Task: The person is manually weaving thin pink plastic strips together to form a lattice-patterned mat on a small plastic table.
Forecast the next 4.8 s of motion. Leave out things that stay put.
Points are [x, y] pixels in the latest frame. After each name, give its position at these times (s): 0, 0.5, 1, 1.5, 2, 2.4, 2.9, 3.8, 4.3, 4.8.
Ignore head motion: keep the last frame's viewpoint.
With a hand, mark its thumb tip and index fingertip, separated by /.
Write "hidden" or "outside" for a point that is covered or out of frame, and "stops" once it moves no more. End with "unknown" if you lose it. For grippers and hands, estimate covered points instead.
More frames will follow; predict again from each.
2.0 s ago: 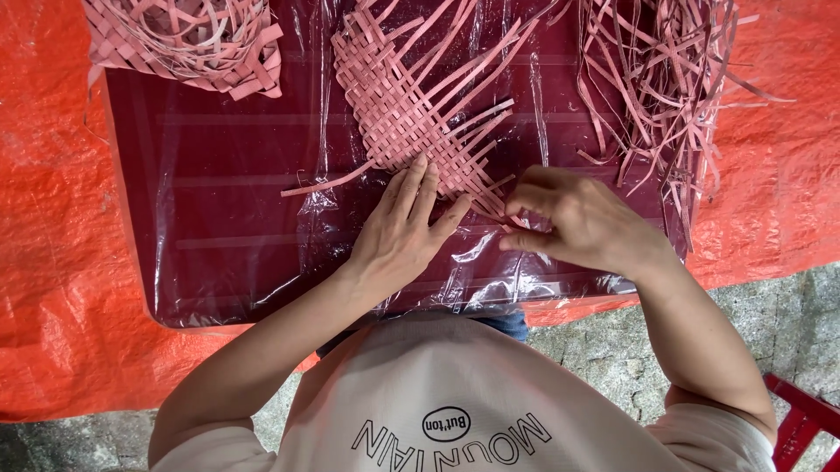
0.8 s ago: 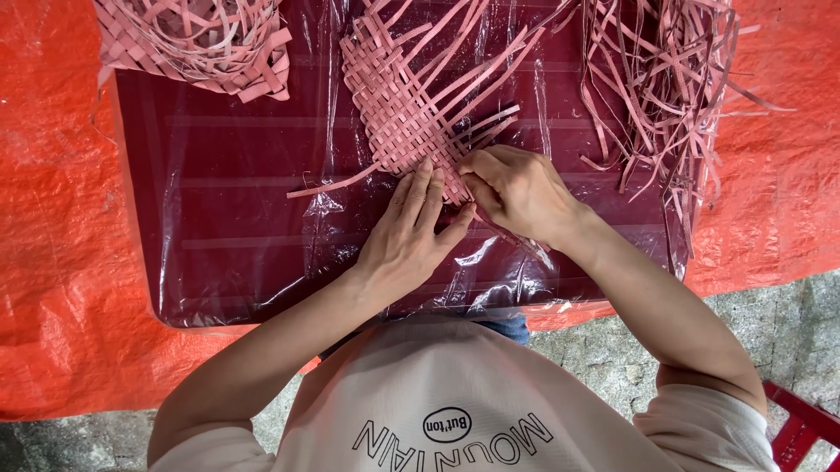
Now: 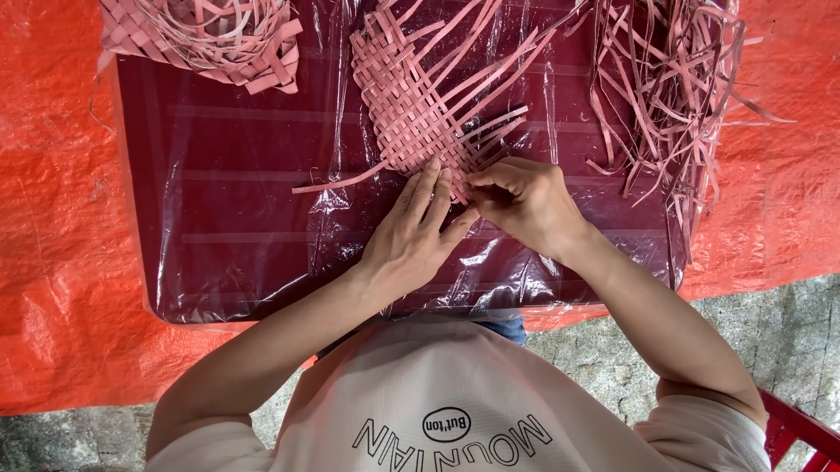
right hand: [480, 198]/[469, 182] [495, 207]/[481, 204] [487, 206]/[466, 197] [483, 206]/[472, 199] [476, 201]/[471, 199] [472, 200]/[472, 196] [480, 190]/[477, 183] [498, 195]/[487, 188] [524, 228]/[511, 207] [525, 224]/[512, 211]

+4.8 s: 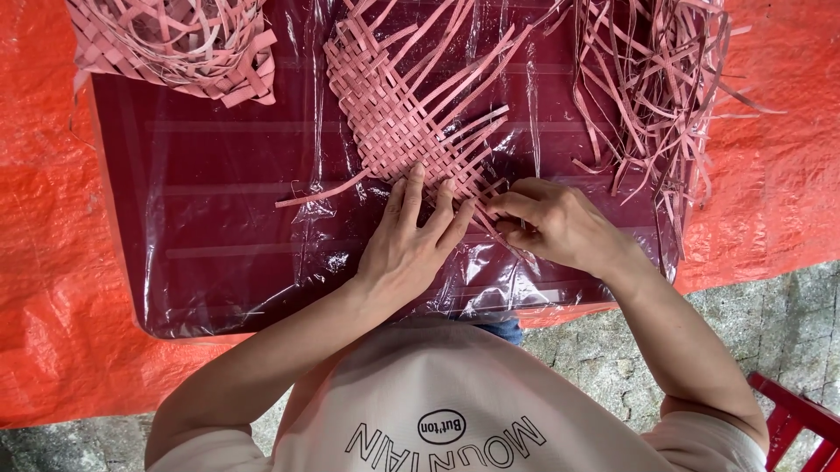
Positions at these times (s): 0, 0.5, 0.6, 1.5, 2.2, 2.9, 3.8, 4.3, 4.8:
left hand: [440, 229]/[473, 202] [440, 230]/[471, 204] [441, 231]/[473, 202] [437, 235]/[467, 202] [436, 237]/[467, 204] [434, 228]/[464, 199] [435, 226]/[454, 206] stops
right hand: [509, 226]/[495, 214] [496, 209]/[490, 203] [486, 202]/[483, 196] [496, 220]/[494, 213] [482, 195]/[485, 194] [467, 184]/[461, 170] [484, 198]/[465, 194] [478, 191]/[455, 186] [470, 198]/[455, 188]

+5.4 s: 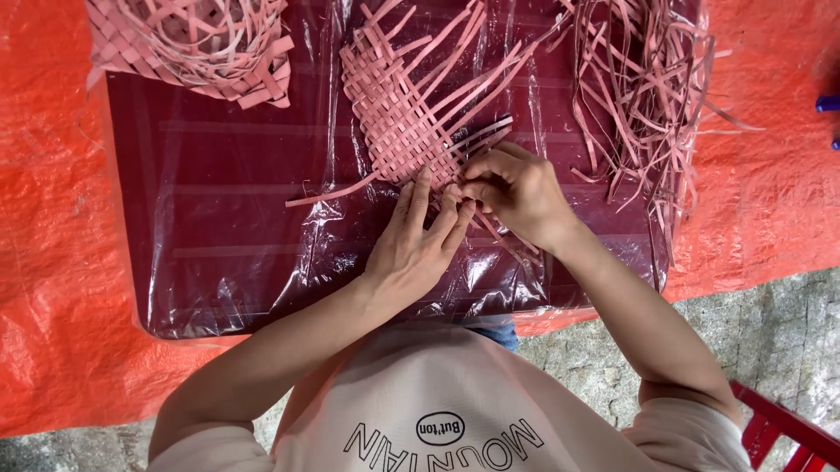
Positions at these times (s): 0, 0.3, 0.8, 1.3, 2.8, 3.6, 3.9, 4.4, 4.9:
right hand: [466, 187]/[466, 177] [473, 192]/[475, 183] [523, 213]/[503, 212] [502, 217]/[493, 216] [495, 187]/[486, 176] [483, 190]/[473, 182] [477, 191]/[472, 180] [483, 194]/[471, 185] [482, 187]/[467, 172]

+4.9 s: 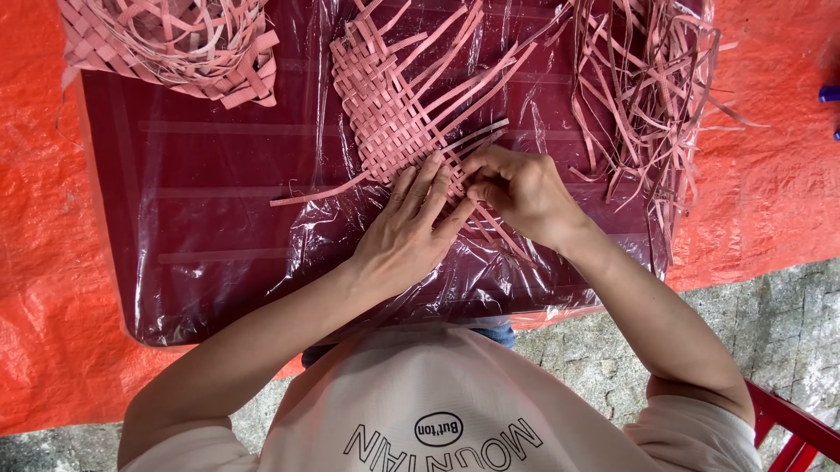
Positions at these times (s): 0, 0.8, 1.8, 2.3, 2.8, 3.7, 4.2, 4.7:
left hand: [447, 232]/[476, 198] [447, 231]/[477, 198] [446, 233]/[467, 211] [445, 235]/[465, 214] [445, 236]/[464, 214] [446, 234]/[466, 212] [446, 235]/[467, 211] [444, 235]/[470, 199]
right hand: [476, 190]/[461, 175] [474, 194]/[470, 185] [476, 201]/[470, 185] [479, 206]/[471, 200] [489, 208]/[469, 204] [474, 198]/[469, 185] [468, 190]/[475, 174] [489, 207]/[474, 177]

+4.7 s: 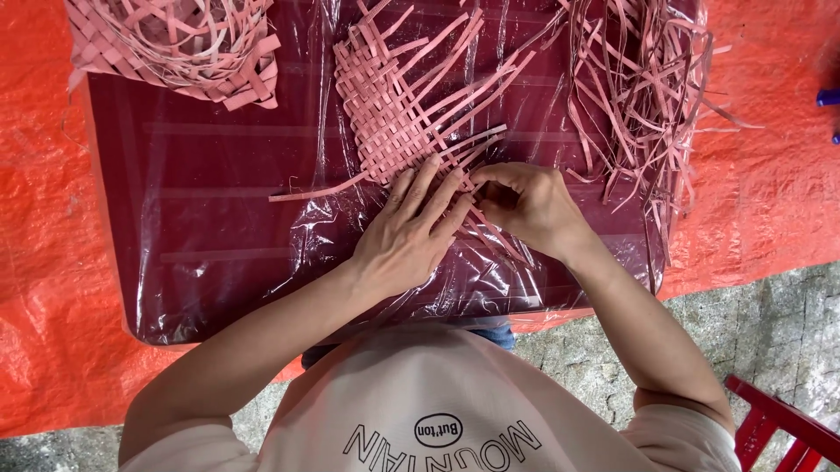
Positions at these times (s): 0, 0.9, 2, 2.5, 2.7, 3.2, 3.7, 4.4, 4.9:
right hand: [486, 207]/[471, 177] [495, 228]/[467, 203] [472, 184]/[471, 180] [476, 193]/[473, 188] [480, 196]/[474, 190] [479, 197]/[471, 184] [475, 201]/[464, 193] [476, 190]/[476, 196] [471, 187]/[471, 193]

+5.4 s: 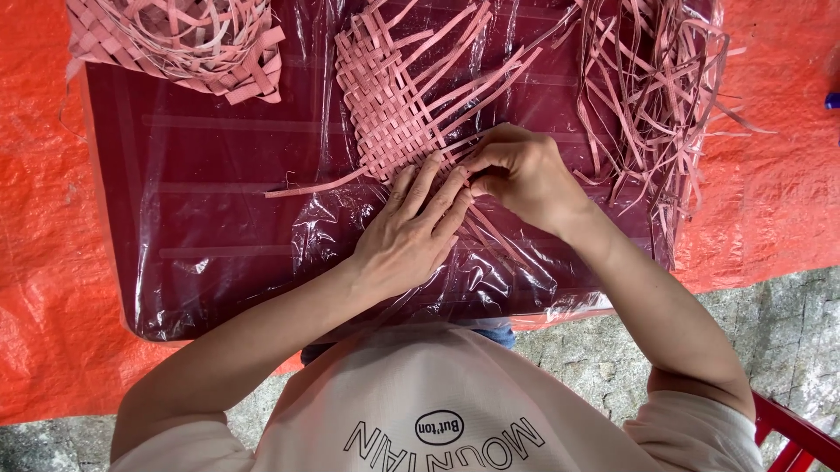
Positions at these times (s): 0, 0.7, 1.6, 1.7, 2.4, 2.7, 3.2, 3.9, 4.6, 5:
pink woven lattice mat with loose strip ends: [395, 113] [393, 115] [390, 114] [391, 115] [387, 109] [384, 108] [381, 105] [368, 243] [356, 211] [354, 209]
left hand: [450, 236]/[468, 194] [454, 234]/[459, 197] [447, 220]/[456, 192] [446, 217]/[454, 195] [441, 224]/[449, 191] [450, 208]/[438, 191] [440, 230]/[440, 194] [475, 148]/[477, 129] [411, 172]/[423, 147] [408, 184]/[430, 118]
right hand: [469, 193]/[464, 174] [472, 195]/[470, 187] [467, 205]/[468, 199] [471, 199]/[472, 199] [475, 197]/[468, 191] [474, 197]/[468, 186] [466, 197]/[466, 188] [505, 180]/[520, 185] [424, 177]/[435, 173] [421, 162]/[427, 158]

